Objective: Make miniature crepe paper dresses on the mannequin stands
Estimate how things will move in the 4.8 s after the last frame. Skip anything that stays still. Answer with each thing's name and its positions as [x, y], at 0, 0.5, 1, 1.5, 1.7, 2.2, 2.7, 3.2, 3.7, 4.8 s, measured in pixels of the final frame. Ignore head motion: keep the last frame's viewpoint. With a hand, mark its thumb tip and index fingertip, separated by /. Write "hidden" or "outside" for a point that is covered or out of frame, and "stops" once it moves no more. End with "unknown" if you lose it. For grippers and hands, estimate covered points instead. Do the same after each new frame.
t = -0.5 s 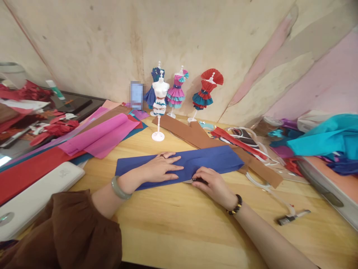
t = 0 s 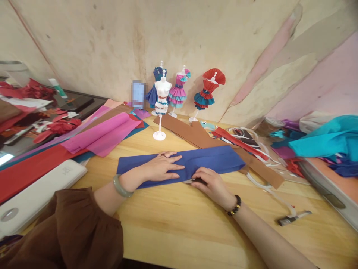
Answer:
small craft knife with dark handle: [192, 181] [191, 181] [190, 182] [188, 181] [189, 181] [186, 182] [186, 182] [183, 183] [181, 184] [177, 184]
right hand: [191, 183]/[192, 180] [190, 183]/[191, 181] [189, 184]/[189, 181] [188, 183]/[188, 181] [188, 184]/[188, 181] [185, 184]/[185, 181] [185, 183]/[186, 183] [182, 184]/[183, 182] [180, 185]/[181, 183] [176, 185]/[177, 184]

